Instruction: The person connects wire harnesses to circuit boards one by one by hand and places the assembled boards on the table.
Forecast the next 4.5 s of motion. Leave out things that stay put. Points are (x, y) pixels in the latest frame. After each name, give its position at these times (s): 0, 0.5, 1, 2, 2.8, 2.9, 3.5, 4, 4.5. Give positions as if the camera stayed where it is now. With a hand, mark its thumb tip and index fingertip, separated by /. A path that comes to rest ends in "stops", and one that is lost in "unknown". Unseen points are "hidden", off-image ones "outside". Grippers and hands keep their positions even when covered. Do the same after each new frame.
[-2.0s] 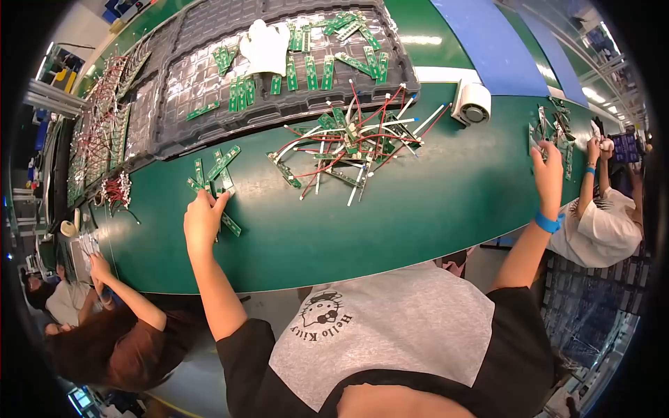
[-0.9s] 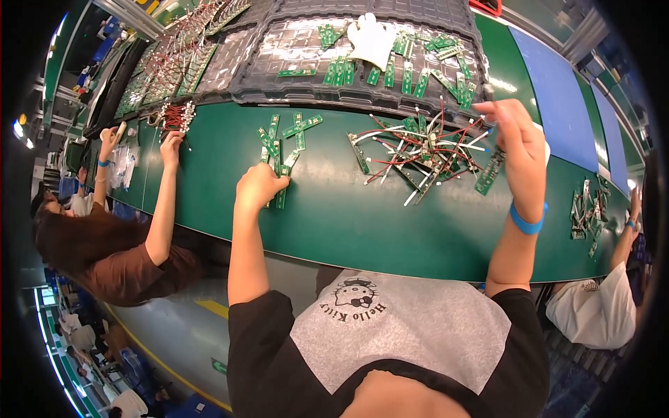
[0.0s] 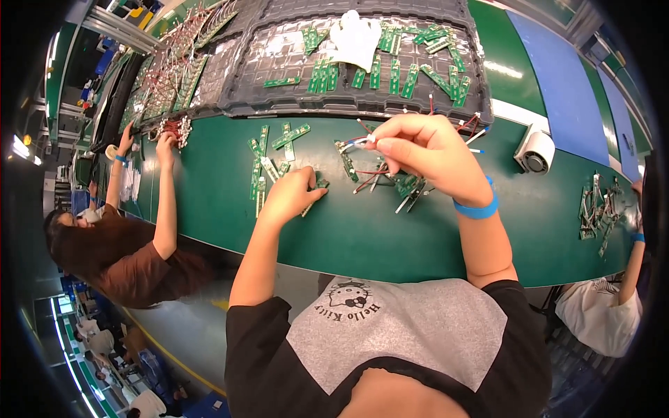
narrow green circuit board: (315, 195) (347, 165) (414, 107) hidden hidden hidden hidden (391, 87) hidden
wire harness with small green board: (378, 155) (402, 138) (421, 128) (451, 117) (449, 119) (452, 117) (438, 113) (452, 122) (443, 111)
left hand: (323, 192)/(308, 185) (386, 126)/(393, 121) (405, 117)/(416, 108) (419, 136)/(415, 109) (419, 137)/(419, 110) (422, 134)/(422, 112) (402, 125)/(405, 61) (401, 110)/(396, 67) (385, 105)/(382, 79)
right hand: (384, 144)/(372, 146) (409, 129)/(399, 130) (427, 120)/(422, 121) (444, 112)/(447, 125) (445, 111)/(446, 126) (450, 111)/(450, 127) (473, 98)/(476, 66) (435, 123)/(427, 125) (474, 99)/(464, 95)

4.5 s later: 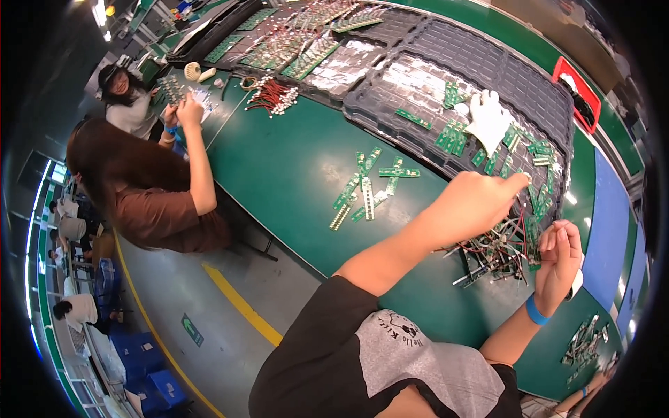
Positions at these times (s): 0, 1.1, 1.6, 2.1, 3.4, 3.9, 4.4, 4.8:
wire harness with small green board: (533, 224) (489, 237) (488, 233) (491, 242) (552, 354) stops
narrow green circuit board: (368, 198) (368, 198) (368, 198) (368, 198) (479, 197) (498, 205) (513, 214) hidden
wire harness with small green board: hidden hidden hidden hidden (510, 233) (506, 238) (509, 244) (512, 247)
left hand: (510, 203)/(518, 182) (508, 207)/(521, 196) (509, 207)/(521, 197) (514, 220)/(517, 209) (480, 207)/(465, 194) (502, 216)/(509, 201) (502, 221)/(519, 200) (498, 231)/(514, 200)
right hand: (562, 230)/(557, 223) (530, 235)/(522, 241) (531, 234)/(523, 241) (527, 237)/(520, 246) (523, 230)/(520, 231) (514, 226)/(505, 221) (516, 225)/(506, 228) (521, 217)/(514, 227)

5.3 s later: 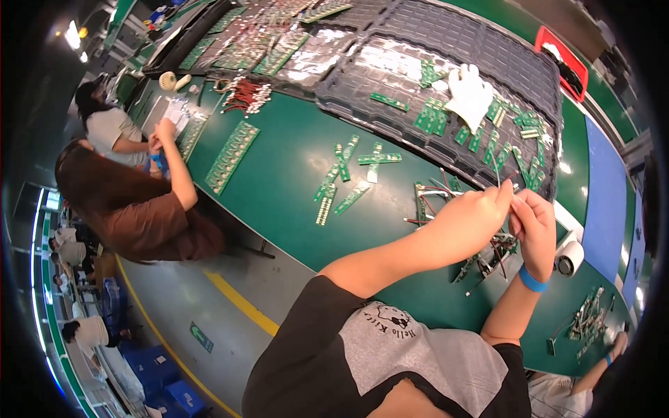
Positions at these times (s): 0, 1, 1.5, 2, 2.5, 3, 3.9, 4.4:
narrow green circuit board: hidden (528, 200) (525, 198) (527, 206) (519, 207) (509, 204) (523, 191) (524, 194)
wire harness with small green board: (507, 230) (508, 244) (508, 245) (511, 242) (483, 245) (498, 243) (520, 221) (516, 221)
left hand: (488, 215)/(505, 181) (497, 203)/(509, 188) (498, 204)/(504, 195) (496, 201)/(516, 171) (489, 195)/(507, 178) (492, 198)/(500, 180) (491, 182)/(499, 168) (493, 182)/(501, 172)
right hand: (516, 197)/(508, 210) (517, 202)/(505, 219) (518, 199)/(505, 219) (528, 213)/(517, 212) (476, 244)/(464, 235) (532, 205)/(535, 189) (529, 207)/(524, 208) (518, 204)/(511, 207)

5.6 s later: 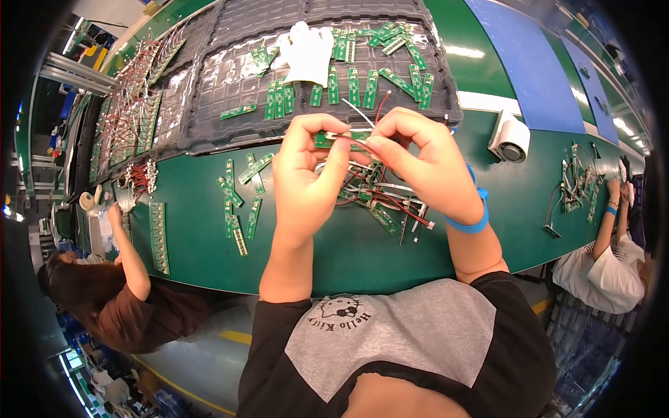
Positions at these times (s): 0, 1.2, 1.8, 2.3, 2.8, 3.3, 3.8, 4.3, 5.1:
narrow green circuit board: (253, 218) (260, 206) (278, 177) (321, 149) (337, 160) (349, 143) (368, 145) (370, 136) (359, 133)
wire harness with small green board: hidden (427, 200) (411, 205) (413, 210) (384, 191) (375, 166) (384, 157) (390, 146) (393, 171)
left hand: (345, 141)/(339, 124) (264, 212)/(250, 214) (306, 165)/(289, 160) (352, 148)/(335, 132) (359, 161)/(370, 133) (356, 166)/(357, 127) (361, 169)/(361, 131) (364, 163)/(366, 127) (347, 149)/(352, 126)
right hand: (374, 145)/(375, 147) (440, 215)/(433, 205) (415, 237)/(402, 231) (412, 229)/(416, 224) (388, 165)/(377, 150) (376, 152)/(374, 147) (382, 155)/(394, 150) (379, 149)/(389, 147) (395, 139)/(394, 143)

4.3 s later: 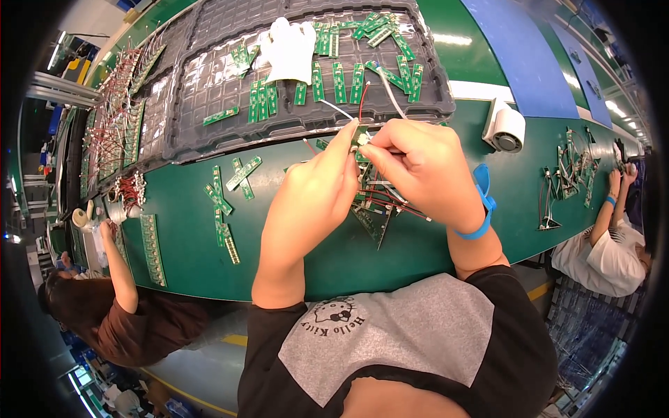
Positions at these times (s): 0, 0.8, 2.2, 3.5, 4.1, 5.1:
narrow green circuit board: (359, 140) (346, 138) (336, 140) (337, 137) (501, 160) hidden
wire harness with small green board: (380, 146) (386, 172) (394, 173) (378, 164) (504, 204) hidden
left hand: (354, 165)/(354, 127) (335, 153)/(339, 127) (328, 144)/(331, 120) (344, 146)/(337, 131) (242, 212)/(236, 201) (219, 202)/(209, 208)
right hand: (369, 150)/(380, 147) (386, 138)/(385, 142) (372, 150)/(368, 154) (369, 149)/(372, 153) (519, 167)/(514, 168) (436, 107)/(450, 108)

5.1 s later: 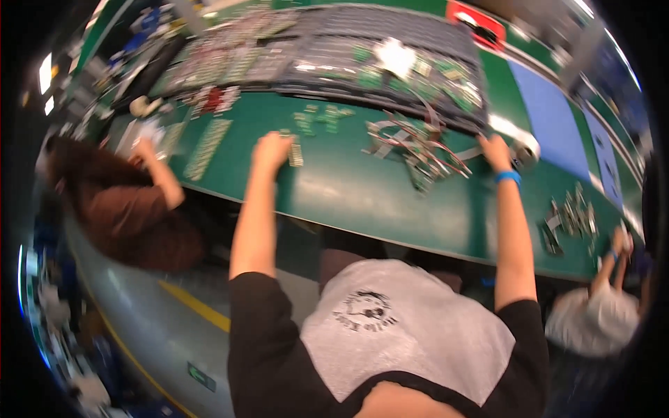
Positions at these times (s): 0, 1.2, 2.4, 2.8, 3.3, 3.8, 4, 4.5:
narrow green circuit board: hidden (300, 92) (427, 65) (420, 69) (428, 78) (434, 76) (436, 75) (442, 73)
wire harness with small green board: (470, 153) (420, 90) (437, 79) (434, 81) (437, 104) (446, 104) (451, 106) (446, 103)
left hand: (295, 137)/(280, 141) (308, 98)/(299, 104) (422, 75)/(427, 58) (412, 78)/(421, 59) (417, 96)/(420, 70) (426, 96)/(429, 68) (427, 97)/(430, 68) (428, 97)/(434, 69)
right hand: (480, 137)/(489, 145) (433, 76)/(429, 84) (440, 76)/(432, 78) (428, 69)/(419, 71) (440, 79)/(439, 88) (447, 80)/(444, 88) (449, 81)/(448, 90) (447, 81)/(454, 92)

